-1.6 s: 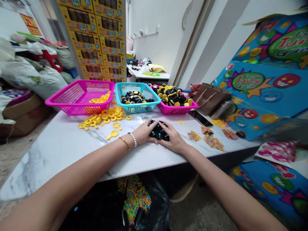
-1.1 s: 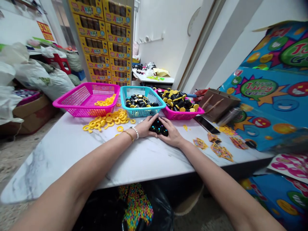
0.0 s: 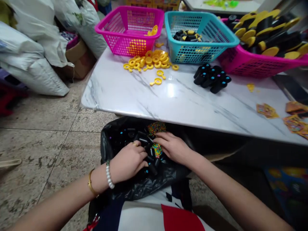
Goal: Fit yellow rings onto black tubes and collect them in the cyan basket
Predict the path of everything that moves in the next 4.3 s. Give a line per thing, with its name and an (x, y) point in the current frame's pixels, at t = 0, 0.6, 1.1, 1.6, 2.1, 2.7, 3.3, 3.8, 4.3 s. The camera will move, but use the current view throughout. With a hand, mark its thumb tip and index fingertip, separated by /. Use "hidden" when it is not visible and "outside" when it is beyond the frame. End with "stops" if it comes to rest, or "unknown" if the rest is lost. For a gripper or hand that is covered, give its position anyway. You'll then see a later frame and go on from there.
black tube with yellow bead: hidden hidden hidden (174, 139) (187, 124) (210, 97) stops
left hand: (149, 163)/(148, 159) (159, 156)/(153, 153) (155, 144)/(156, 144) (147, 142)/(150, 133) (149, 139)/(149, 135) (153, 137)/(152, 129) (159, 133)/(156, 134) (152, 141)/(150, 139) (151, 138)/(147, 136)
right hand: (161, 146)/(154, 143) (160, 137)/(159, 132) (158, 126)/(158, 121) (173, 142)/(171, 133) (185, 130)/(184, 119) (189, 125)/(189, 118) (159, 141)/(159, 135) (154, 121)/(156, 118) (168, 140)/(169, 131)

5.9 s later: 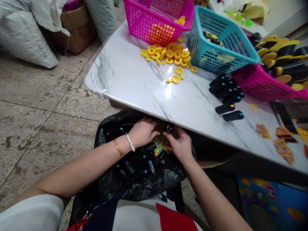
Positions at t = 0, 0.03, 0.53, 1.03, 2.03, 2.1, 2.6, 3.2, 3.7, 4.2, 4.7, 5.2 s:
black tube with purple bead: (172, 131) (172, 133) (191, 149) (234, 121) (237, 120) stops
black tube with blue bead: hidden hidden hidden hidden hidden hidden (191, 151) (233, 126) stops
left hand: (159, 133)/(159, 127) (160, 134)/(162, 127) (168, 148)/(170, 137) (170, 162)/(161, 151) (154, 140)/(153, 138) (154, 141)/(153, 137) (168, 139)/(166, 133) (170, 142)/(172, 134) (155, 141)/(152, 133) (150, 131)/(146, 130) (159, 141)/(156, 135) (156, 140)/(156, 133)
right hand: (165, 132)/(166, 129) (165, 134)/(166, 131) (189, 150)/(193, 141) (234, 129)/(245, 127) (158, 122)/(158, 117) (160, 123)/(160, 119) (187, 151)/(189, 142) (214, 143)/(215, 140) (160, 135)/(160, 133) unknown

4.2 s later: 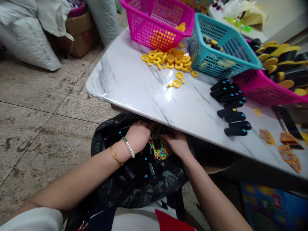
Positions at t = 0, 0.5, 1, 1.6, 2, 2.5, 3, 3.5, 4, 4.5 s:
black tube with purple bead: hidden hidden hidden (208, 153) (192, 147) (177, 142) (260, 148) (252, 136) stops
left hand: (150, 135)/(147, 134) (159, 146)/(157, 139) (157, 144)/(157, 137) (161, 143)/(163, 136) (158, 149)/(156, 146) (158, 149)/(157, 146) (159, 158)/(160, 153) (164, 175)/(165, 160) (162, 174)/(162, 154) (158, 156)/(160, 151)

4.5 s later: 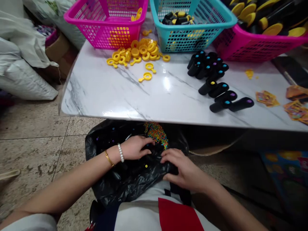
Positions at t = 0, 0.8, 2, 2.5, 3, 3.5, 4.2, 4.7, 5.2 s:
black tube with blue and orange beads: hidden hidden hidden (166, 131) (161, 134) (164, 137) (191, 103) stops
left hand: (152, 151)/(155, 145) (148, 144)/(150, 137) (150, 155)/(148, 135) (147, 150)/(143, 139) (152, 156)/(149, 142) (146, 146)/(149, 140) (154, 145)/(150, 134) (155, 151)/(150, 136) (150, 150)/(147, 144)
right hand: (167, 170)/(164, 162) (150, 146)/(148, 138) (162, 145)/(164, 138) (157, 135)/(161, 125) (159, 138)/(161, 136) (159, 141)/(160, 135) (184, 121)/(200, 107) (155, 143)/(157, 140) (153, 131)/(154, 129)

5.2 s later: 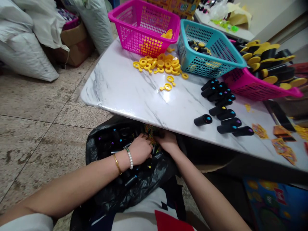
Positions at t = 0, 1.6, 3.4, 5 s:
left hand: (152, 156)/(149, 150) (154, 155)/(152, 154) (156, 155)/(151, 150) (151, 146)/(149, 145)
right hand: (157, 137)/(158, 135) (155, 134)/(157, 135) (153, 127)/(153, 125) unknown

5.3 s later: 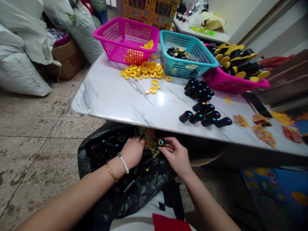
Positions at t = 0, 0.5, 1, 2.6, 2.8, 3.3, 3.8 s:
bunch of black tubes: (199, 90) (199, 90) (199, 90) (203, 87) (204, 86) (206, 83) (214, 82)
black tube with mixed beads: (164, 143) (209, 128) (206, 125) hidden hidden hidden hidden
left hand: (141, 147)/(144, 142) (144, 143)/(146, 139) (186, 137)/(178, 109) (191, 109)/(186, 89) (192, 107)/(188, 93) (193, 99)/(188, 94) (177, 134)/(176, 111)
right hand: (161, 147)/(164, 141) (207, 130)/(212, 129) (202, 133)/(250, 122) (194, 110)/(234, 93) (194, 107)/(232, 91) (193, 103)/(228, 87) (214, 125)/(239, 113)

